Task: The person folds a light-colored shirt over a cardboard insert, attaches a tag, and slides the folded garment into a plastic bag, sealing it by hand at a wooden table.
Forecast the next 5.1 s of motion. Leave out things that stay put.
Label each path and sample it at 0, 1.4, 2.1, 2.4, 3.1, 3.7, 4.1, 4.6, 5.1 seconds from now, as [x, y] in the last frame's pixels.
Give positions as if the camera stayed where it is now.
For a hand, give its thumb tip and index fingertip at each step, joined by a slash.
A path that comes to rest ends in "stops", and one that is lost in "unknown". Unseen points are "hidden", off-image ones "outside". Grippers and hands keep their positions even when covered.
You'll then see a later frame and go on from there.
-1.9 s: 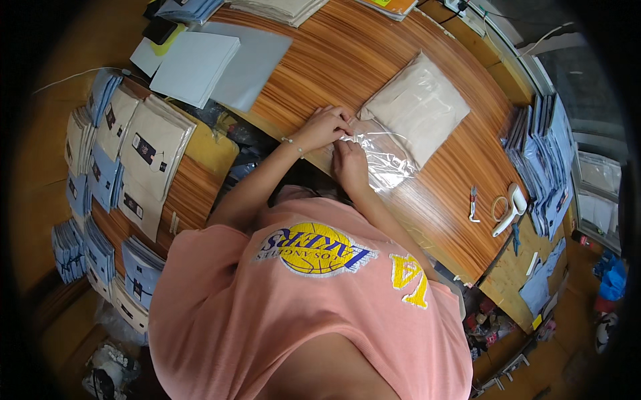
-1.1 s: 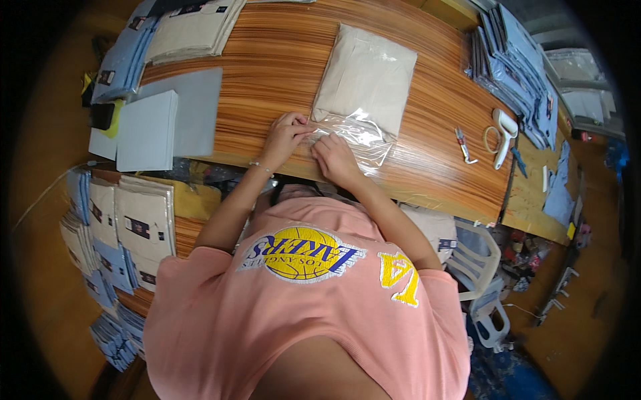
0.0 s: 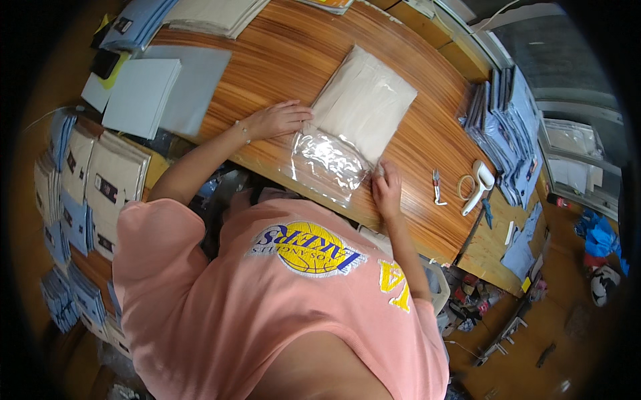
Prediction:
left hand: [296, 130]/[302, 125] [296, 168]/[300, 157] [300, 136]/[299, 137] [304, 111]/[303, 119] [305, 104]/[301, 106] [317, 94]/[315, 95] [318, 93]/[314, 98] [321, 96]/[322, 91] [321, 106]/[324, 87]
right hand: [377, 178]/[378, 173] [373, 183]/[373, 178] [381, 156]/[377, 160] [389, 138]/[379, 147] [390, 128]/[384, 129] [397, 134]/[387, 143] [392, 126]/[389, 129] [384, 124]/[387, 124] [386, 136]/[397, 125]

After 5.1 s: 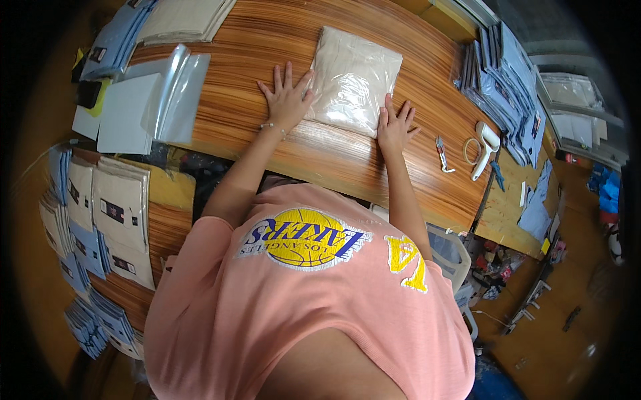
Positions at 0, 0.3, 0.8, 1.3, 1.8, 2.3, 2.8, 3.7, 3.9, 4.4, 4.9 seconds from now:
folded beige shirt in clear plastic bag: [354, 81] [353, 82] [393, 71] [361, 87] [357, 80] [349, 94] [349, 96] [353, 104] [354, 122] [330, 98] [330, 98]
bundle of packaged beige shirts: [185, 18] [185, 18] [185, 18] [185, 18] [185, 18] [185, 18] [185, 18] [185, 18] [185, 18] [185, 18] [190, 4]
left hand: [310, 90]/[310, 71] [304, 117]/[307, 91] [353, 47]/[340, 29] [373, 55]/[370, 43] [361, 62]/[360, 48] [357, 65]/[354, 50] [352, 81]/[340, 47] [292, 39]/[325, 54] [325, 92]/[333, 92] [210, 40]/[198, 40] [184, 3]/[188, 9]
right hand: [382, 109]/[392, 97] [379, 135]/[388, 111] [432, 84]/[438, 74] [388, 55]/[395, 47] [366, 64]/[371, 53] [359, 66]/[366, 56] [358, 75]/[372, 61] [423, 101]/[388, 90] [391, 120]/[372, 118] [377, 107]/[376, 102] [570, 185]/[576, 183]

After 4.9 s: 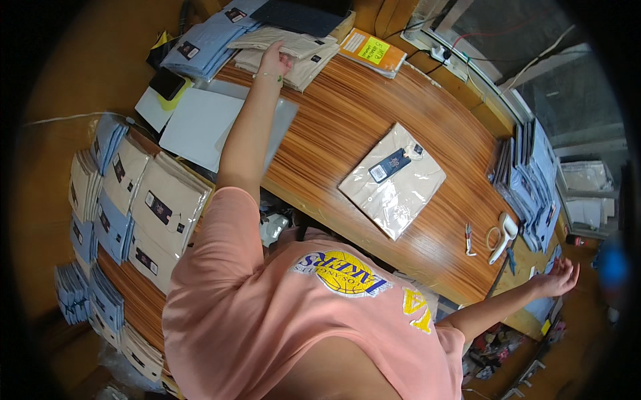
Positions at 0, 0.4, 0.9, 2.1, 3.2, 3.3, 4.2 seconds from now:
bundle of packaged beige shirts: [284, 43] [278, 47] [279, 41] [272, 52] [272, 52] [272, 52] [284, 46]
left hand: [281, 40]/[282, 48] [275, 44]/[274, 53] [268, 29]/[275, 37] [205, 54]/[198, 72] [203, 45]/[187, 68] [205, 46]/[186, 67] [252, 36]/[261, 40]
right hand: [570, 263]/[575, 261] [444, 160]/[451, 156] [453, 165]/[456, 159] [341, 94]/[351, 90] [344, 102]/[351, 98] [346, 103]/[353, 98] [337, 101]/[345, 96]

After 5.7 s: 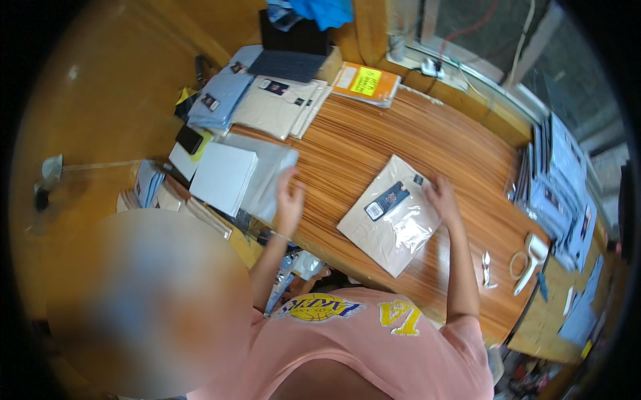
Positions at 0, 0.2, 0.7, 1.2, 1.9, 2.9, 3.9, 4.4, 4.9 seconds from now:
folded beige shirt in clear plastic bag: [392, 214] [391, 226] [359, 197] [238, 84] [242, 62] stops
left hand: [302, 184]/[290, 168] [366, 203]/[357, 176] [325, 171]/[315, 159] [234, 129]/[245, 120] [248, 65]/[244, 67] [240, 114]/[224, 95] outside [494, 396]/[517, 385] [439, 383]/[441, 376]
right hand: [420, 189]/[427, 176] [422, 205]/[434, 194] [382, 189]/[386, 170] [261, 135]/[272, 101] [355, 168]/[359, 152] [347, 163]/[352, 149] [368, 379]/[368, 380] [327, 342]/[327, 342] [373, 370]/[373, 368]

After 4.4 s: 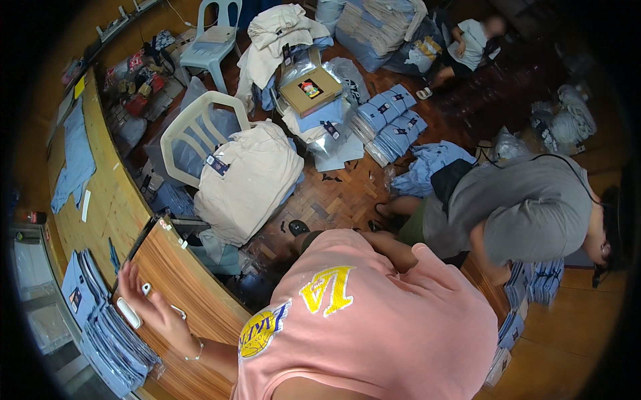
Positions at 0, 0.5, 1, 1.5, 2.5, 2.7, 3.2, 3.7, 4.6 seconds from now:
beige long-sleeved shirt with tag: [248, 180] [248, 180] [244, 181] [245, 176] [290, 197] [256, 208] outside outside outside
left hand: [155, 291]/[124, 271] [237, 200]/[234, 197] [222, 205]/[217, 207] [227, 230]/[227, 228] [271, 251]/[268, 248] [248, 267]/[244, 263] unknown
right hand: [357, 242]/[357, 238] [316, 180]/[316, 179] [254, 152]/[251, 145] [270, 150]/[272, 147] [304, 147]/[302, 144] [260, 111]/[258, 113] unknown

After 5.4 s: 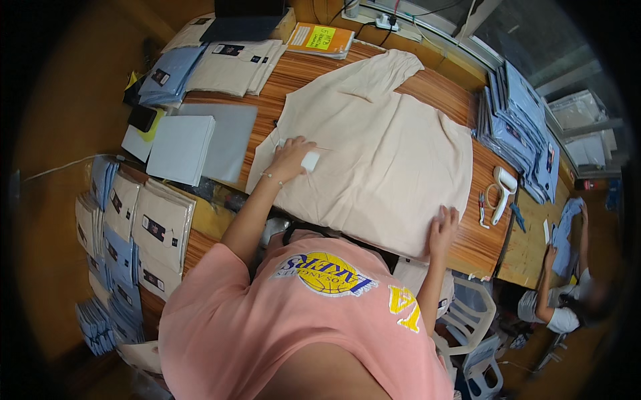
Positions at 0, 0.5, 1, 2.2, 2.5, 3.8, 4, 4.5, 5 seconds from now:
beige long-sleeved shirt with tag: [369, 155] [364, 154] [367, 148] [351, 157] [351, 157] [351, 157] [351, 157] [351, 157] [365, 158]
grey and white cardboard insert: [180, 148] [180, 148] [180, 148] [177, 150] [286, 99] [321, 141] stops
left hand: [306, 162]/[309, 143] [272, 147]/[266, 146] [306, 83]/[300, 84] [195, 156]/[191, 154] [218, 107]/[224, 105] [306, 173]/[300, 151] [304, 174]/[299, 153] [300, 214]/[299, 208] [293, 197]/[309, 197]
right hand: [438, 222]/[446, 211] [439, 206]/[443, 198] [443, 132]/[452, 125] [454, 183]/[461, 173] [376, 142]/[383, 126] [360, 154]/[360, 141] [360, 156]/[360, 142] [382, 218]/[383, 215] [434, 269]/[431, 267]

